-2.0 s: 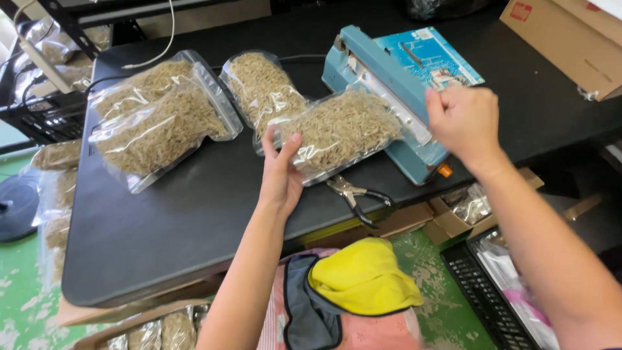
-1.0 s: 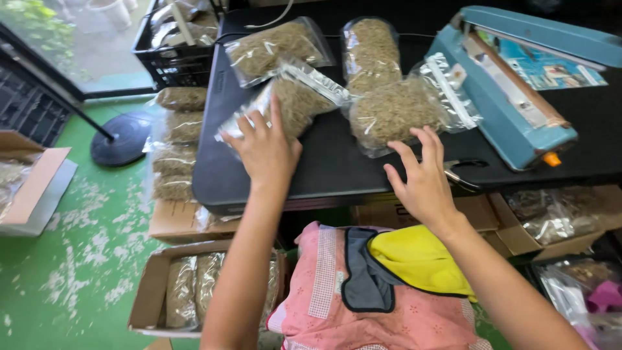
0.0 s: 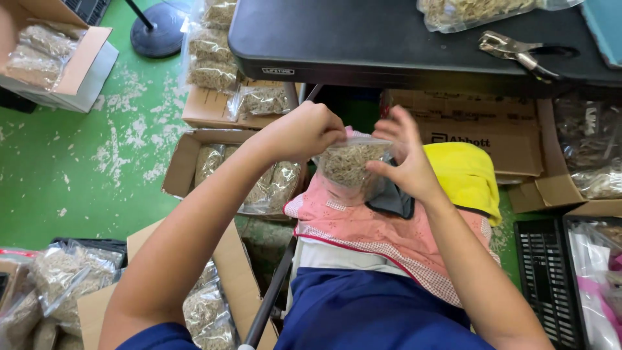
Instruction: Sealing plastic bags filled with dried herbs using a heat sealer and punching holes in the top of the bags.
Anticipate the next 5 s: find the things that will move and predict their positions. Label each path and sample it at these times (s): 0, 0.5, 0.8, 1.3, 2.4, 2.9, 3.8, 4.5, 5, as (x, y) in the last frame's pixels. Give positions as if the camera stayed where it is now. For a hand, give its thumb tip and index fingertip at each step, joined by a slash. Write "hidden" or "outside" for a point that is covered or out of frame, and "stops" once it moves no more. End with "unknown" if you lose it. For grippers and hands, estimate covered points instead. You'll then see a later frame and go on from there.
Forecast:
clear bag of dried herbs: (350, 165) (346, 170) (349, 170) (351, 153) (432, 143) (359, 146) (364, 140) (377, 150) (361, 160)
yellow and gray cloth: (452, 180) (452, 180) (452, 180) (452, 180) (485, 178) (409, 141) (399, 153) (378, 176) (394, 165)
left hand: (342, 137)/(343, 141) (352, 137)/(353, 137) (350, 131)/(352, 131) (328, 107)/(335, 112) (415, 106)/(409, 115) (363, 93)/(357, 104) (358, 111)/(359, 109) (412, 103)/(416, 96) (372, 138)/(371, 135)
right hand: (365, 168)/(396, 109) (344, 147)/(359, 137) (346, 143)/(366, 138) (363, 158)/(379, 151) (572, 201)/(577, 199) (367, 150)/(377, 140) (389, 141)/(382, 103) (367, 191)/(354, 186) (381, 142)/(381, 118)

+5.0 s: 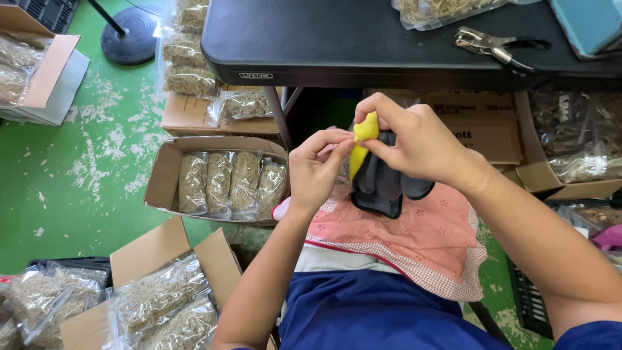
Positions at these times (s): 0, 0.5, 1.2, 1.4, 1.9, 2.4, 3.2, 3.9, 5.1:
clear bag of dried herbs: (346, 163) (337, 161) (341, 160) (341, 161) (336, 158) (313, 206) (328, 213) (325, 206) (327, 204)
yellow and gray cloth: (379, 165) (386, 173) (421, 173) (427, 171) stops
left hand: (355, 142)/(354, 138) (301, 135)/(302, 136) (303, 137)/(303, 139) (303, 139)/(302, 141) (303, 143)/(303, 148) (387, 227)/(381, 215) (333, 247)/(353, 202) (330, 236)/(360, 193) (337, 228)/(360, 189)
right hand: (364, 145)/(362, 121) (396, 155)/(383, 147) (474, 168)/(453, 134) (420, 176)/(408, 109) (426, 102)/(413, 109) (350, 188)/(345, 179) (351, 191)/(336, 182) (370, 212)/(366, 207) (351, 183)/(356, 183)

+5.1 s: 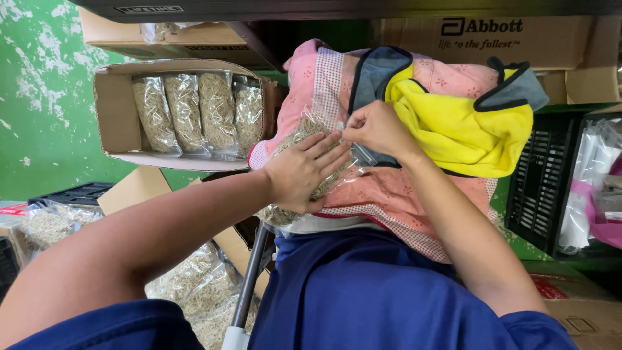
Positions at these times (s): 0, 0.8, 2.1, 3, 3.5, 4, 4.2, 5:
clear bag of dried herbs: (309, 167) (310, 164) outside outside outside outside outside outside
right hand: (341, 134)/(347, 133) (303, 95)/(309, 94) unknown

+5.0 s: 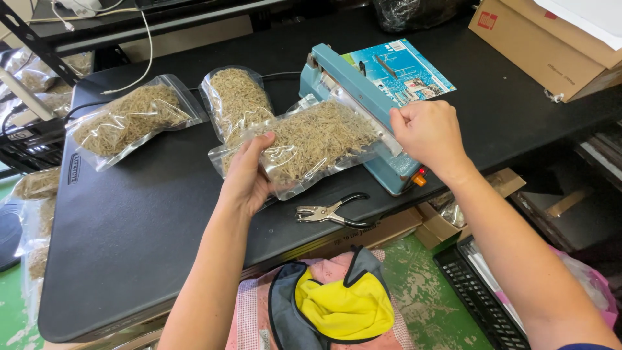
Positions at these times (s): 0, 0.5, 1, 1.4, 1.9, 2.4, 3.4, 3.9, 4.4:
clear bag of dried herbs: (316, 144) (265, 124) (243, 117) (243, 117) (243, 117) (243, 117) hidden hidden hidden
clear bag of dried herbs: (133, 119) (133, 119) (133, 119) (133, 119) (124, 110) (124, 180) outside outside outside
blue heat sealer: (363, 119) (366, 112) (393, 107) stops
left hand: (272, 133)/(270, 139) (210, 116)/(208, 119) (204, 192)/(190, 171) (149, 183)/(128, 174) (137, 157)/(129, 157) (191, 239)/(183, 220) outside outside (213, 330)/(211, 332)
right hand: (395, 112)/(413, 138) (376, 94)/(375, 91) (231, 225)/(222, 215) (158, 198)/(152, 177) (126, 158)/(135, 126) (119, 171)/(153, 151) outside/(266, 306) outside outside

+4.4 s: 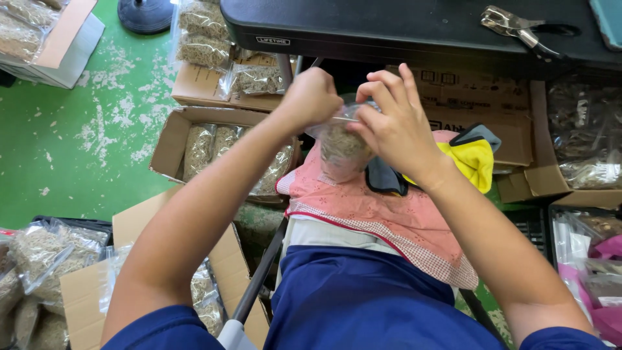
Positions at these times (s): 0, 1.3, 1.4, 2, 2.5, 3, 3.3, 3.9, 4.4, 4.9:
clear bag of dried herbs: (341, 144) (395, 108) (392, 105) (363, 111) (355, 119) (351, 144) (360, 128) (351, 141) (348, 125) (355, 125)
yellow and gray cloth: (457, 163) (459, 155) (467, 147) (400, 128) (387, 133) (383, 149) (366, 164) (387, 132) (387, 136) (402, 155)
left hand: (335, 104)/(332, 105) (366, 71)/(364, 81) (364, 70)/(362, 79) (354, 60)/(351, 74) (360, 87)/(362, 87) (384, 85)/(382, 83) (404, 77)/(407, 76) (363, 101)/(367, 99) (352, 92)/(350, 97) (328, 95)/(328, 101)
right hand: (347, 126)/(364, 115) (542, 129)/(544, 131) (580, 125)/(583, 136) (370, 99)/(374, 88) (380, 99)/(373, 73) (369, 168)/(357, 170) (365, 145)/(358, 148) (369, 90)/(377, 67) (372, 105)/(367, 73) (414, 120)/(407, 111)

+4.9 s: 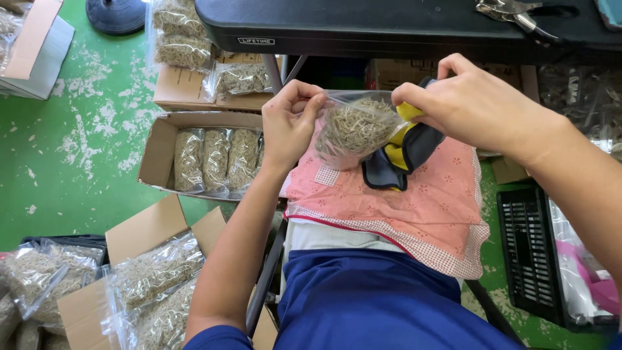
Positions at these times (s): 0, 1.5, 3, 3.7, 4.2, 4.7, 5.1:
clear bag of dried herbs: (355, 126) (358, 134) (330, 163) stops
yellow and gray cloth: (400, 148) (434, 153) stops
left hand: (322, 95)/(322, 101) (373, 135)/(364, 118) (334, 193)/(361, 151) (342, 194)/(364, 150) (342, 192)/(363, 148) (349, 191)/(361, 149) (353, 184)/(362, 147)
right hand: (415, 114)/(406, 105) (381, 124)/(382, 107) (372, 163)/(364, 154) (367, 157)/(369, 153) (357, 146)/(361, 145) (336, 119)/(338, 120) (350, 132)/(357, 133)

